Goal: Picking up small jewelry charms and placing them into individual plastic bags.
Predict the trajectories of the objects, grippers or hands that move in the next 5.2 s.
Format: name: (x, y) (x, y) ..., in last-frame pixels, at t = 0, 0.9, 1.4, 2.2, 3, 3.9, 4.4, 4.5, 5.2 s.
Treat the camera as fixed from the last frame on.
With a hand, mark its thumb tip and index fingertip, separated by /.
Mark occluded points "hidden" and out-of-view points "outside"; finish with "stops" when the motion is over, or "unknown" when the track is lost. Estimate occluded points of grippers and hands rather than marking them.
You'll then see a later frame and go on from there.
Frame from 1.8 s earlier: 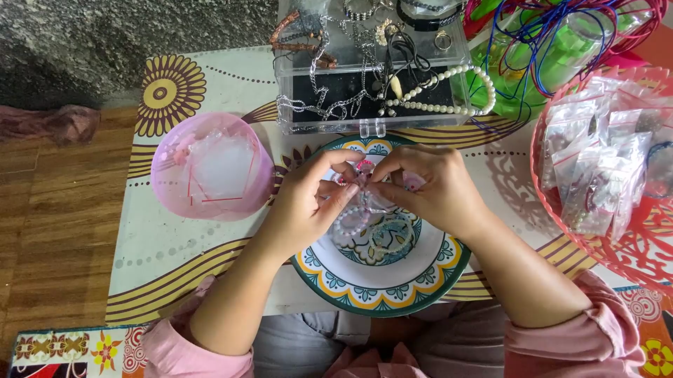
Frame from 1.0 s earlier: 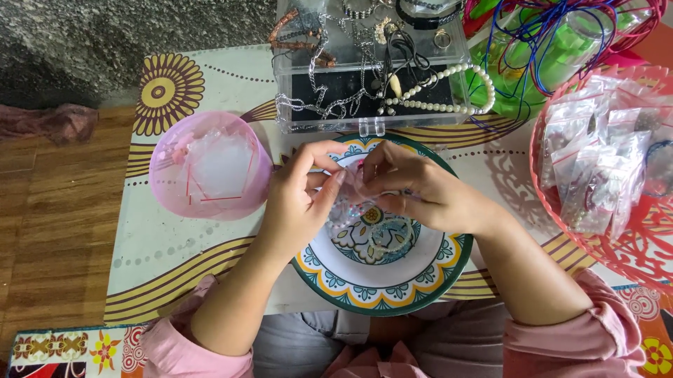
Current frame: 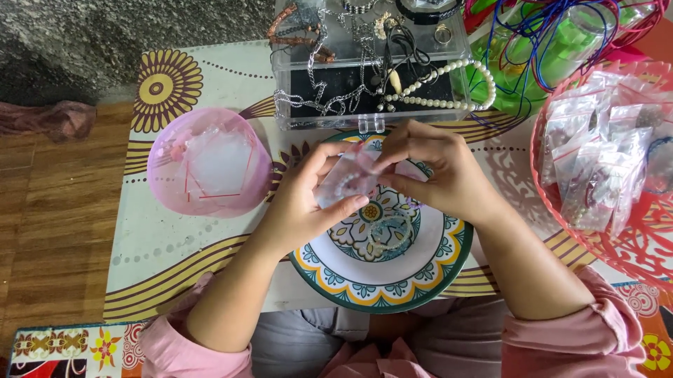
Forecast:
small zip bag with beaded jewelry: (349, 176) (357, 185) (353, 190) (352, 192) (366, 192) (425, 202) outside outside hidden
left hand: (362, 198)/(359, 151) (351, 174)/(372, 147) (348, 172)/(367, 160) (355, 178)/(375, 169) (362, 186)/(363, 179) (414, 198)/(416, 192) outside/(662, 203) outside/(660, 207) (539, 212)/(559, 207)
right hand: (381, 178)/(374, 169) (365, 212)/(353, 187) (384, 198)/(378, 184) (375, 213)/(365, 197) (377, 176)/(377, 166) (436, 185)/(447, 176) outside outside (600, 214)/(592, 197)

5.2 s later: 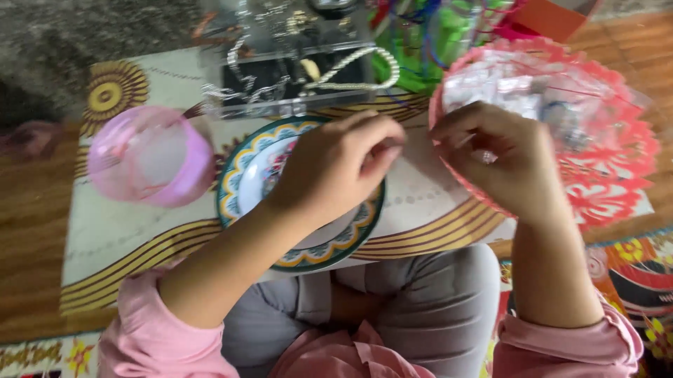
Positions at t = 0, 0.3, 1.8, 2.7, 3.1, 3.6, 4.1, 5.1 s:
small clear zip bag: hidden hidden (241, 170) (231, 148) (240, 171) (239, 147) (255, 139) (259, 156)
left hand: (389, 152)/(396, 143) (195, 175)/(195, 165) (235, 190)/(246, 190) (252, 150)/(251, 149) (260, 159)/(252, 159) (223, 139)/(167, 109) (269, 171)/(255, 143) (291, 189)/(257, 121)
right hand: (452, 155)/(439, 140) (239, 186)/(225, 187) (267, 156)/(243, 145) (279, 151)/(274, 130) (278, 158)/(269, 148) (292, 146)/(292, 144) (286, 166)/(288, 149) (288, 157)/(286, 140)

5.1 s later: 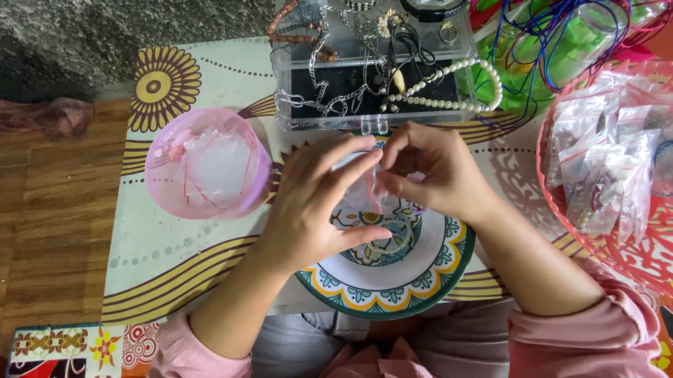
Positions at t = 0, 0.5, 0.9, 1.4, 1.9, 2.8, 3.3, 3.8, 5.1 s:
small clear zip bag: (360, 187) (338, 172) (339, 174) (340, 181) (337, 183) (346, 185) (346, 185) (345, 187) (354, 186)
light blue beaded bracelet: (390, 237) (390, 237) (390, 237) (390, 226) (395, 187) (374, 189) (338, 195) (332, 199) (344, 199)
white beaded bracelet: (388, 237) (388, 237) (385, 230) hidden hidden hidden hidden (373, 195) (373, 195)
left hand: (398, 230)/(377, 153) (362, 184)/(334, 133) (366, 189)/(334, 132) (371, 194)/(341, 136) (368, 192)/(341, 136) (376, 197)/(354, 134) (373, 197)/(354, 136) (372, 194)/(349, 138) (375, 208)/(365, 142)
right hand: (385, 185)/(389, 168) (425, 229)/(405, 220) (401, 232)/(391, 226) (399, 228)/(375, 218) (404, 170)/(392, 167) (381, 179)/(370, 159) (381, 181)/(375, 167) (417, 176)/(405, 171) (386, 183)/(376, 176)

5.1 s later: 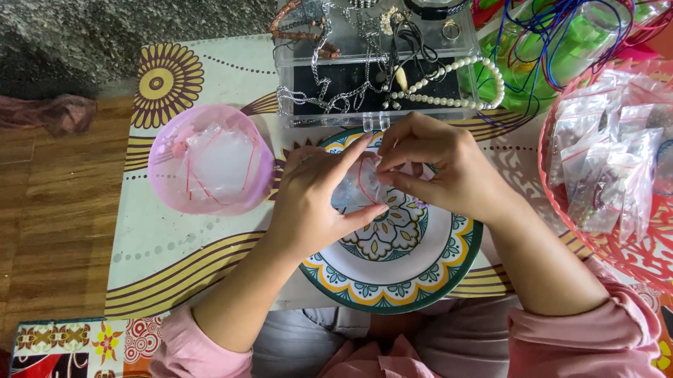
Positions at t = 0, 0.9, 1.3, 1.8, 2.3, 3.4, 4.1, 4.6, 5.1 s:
small clear zip bag: (357, 183) (372, 168) (363, 202) (370, 204) (367, 194) outside hidden hidden hidden
light blue beaded bracelet: (347, 196) (372, 190) (368, 219) (372, 217) (370, 208) hidden hidden hidden hidden
left hand: (377, 204)/(369, 138) (361, 193)/(363, 158) (364, 187)/(365, 176) (366, 191)/(363, 187) (355, 178)/(355, 178) outside (492, 203)/(516, 168) (177, 199)/(172, 178) (182, 184)/(179, 159)
right hand: (389, 179)/(379, 172) (413, 147)/(394, 127) (382, 185)/(376, 175) (382, 182)/(376, 181) (392, 171)/(382, 175) outside (621, 209)/(627, 177) (233, 213)/(214, 216) (235, 176)/(214, 158)

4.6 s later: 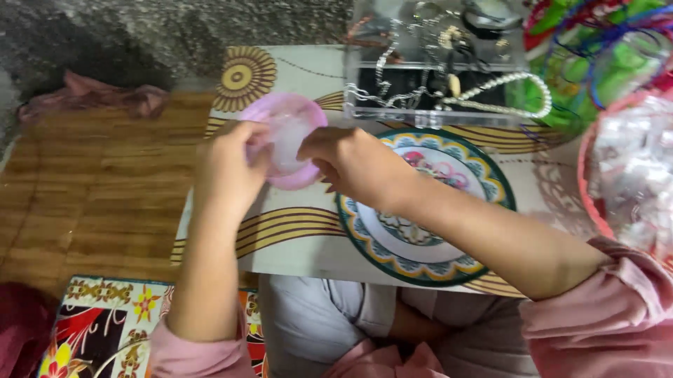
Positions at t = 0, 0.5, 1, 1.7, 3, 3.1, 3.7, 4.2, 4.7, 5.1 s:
small clear zip bag: hidden hidden (323, 136) (404, 151) (395, 140) (403, 146) (414, 156) (412, 171) (394, 154) (394, 153)
white beaded bracelet: hidden hidden hidden hidden hidden hidden hidden hidden (429, 153) (441, 140)
left hand: (269, 150)/(267, 133) (262, 147)/(264, 125) (343, 158)/(329, 106) (404, 153)/(389, 159) (417, 164)/(404, 153) (422, 172)/(412, 166) (405, 163)/(428, 150) (428, 190)/(430, 149) (418, 186)/(410, 131) (420, 183)/(414, 127)
right hand: (320, 162)/(306, 161) (302, 149)/(288, 130) (354, 136)/(351, 114) (429, 155)/(430, 134) (414, 170)/(414, 157) (415, 169)/(413, 165) (429, 166)/(432, 168) (437, 181)/(440, 177) (425, 173)/(415, 157) (450, 152)/(445, 143)

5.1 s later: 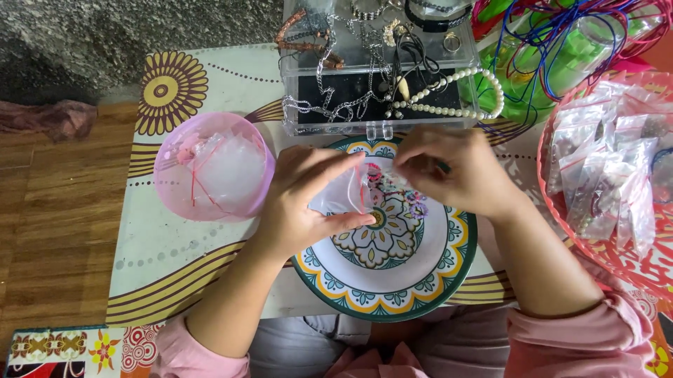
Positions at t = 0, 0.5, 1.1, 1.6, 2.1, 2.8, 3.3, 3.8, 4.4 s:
small clear zip bag: (342, 190) (348, 191) (343, 192) (345, 194) (345, 195) (349, 194) (351, 196) (351, 197) (365, 172)
white beaded bracelet: (391, 176) (387, 182) (378, 186) (365, 193) (344, 199) (345, 200) (345, 200) (346, 201) (357, 193)
small white beaded ring: hidden hidden hidden hidden hidden (387, 182) (375, 190) (367, 193) (357, 197)
left hand: (377, 220)/(360, 159) (377, 216)/(365, 158) (374, 216)/(357, 152) (376, 216)/(357, 152) (375, 214)/(362, 151) (377, 215)/(368, 152) (374, 218)/(368, 156) (375, 216)/(371, 153) (353, 194)/(343, 131)
right hand: (407, 173)/(399, 167) (400, 173)/(398, 160) (400, 183)/(402, 171) (391, 199)/(383, 179) (401, 182)/(396, 177) (403, 180)/(395, 175) (390, 193)/(389, 184) (382, 205)/(372, 190) (400, 162)/(399, 154)

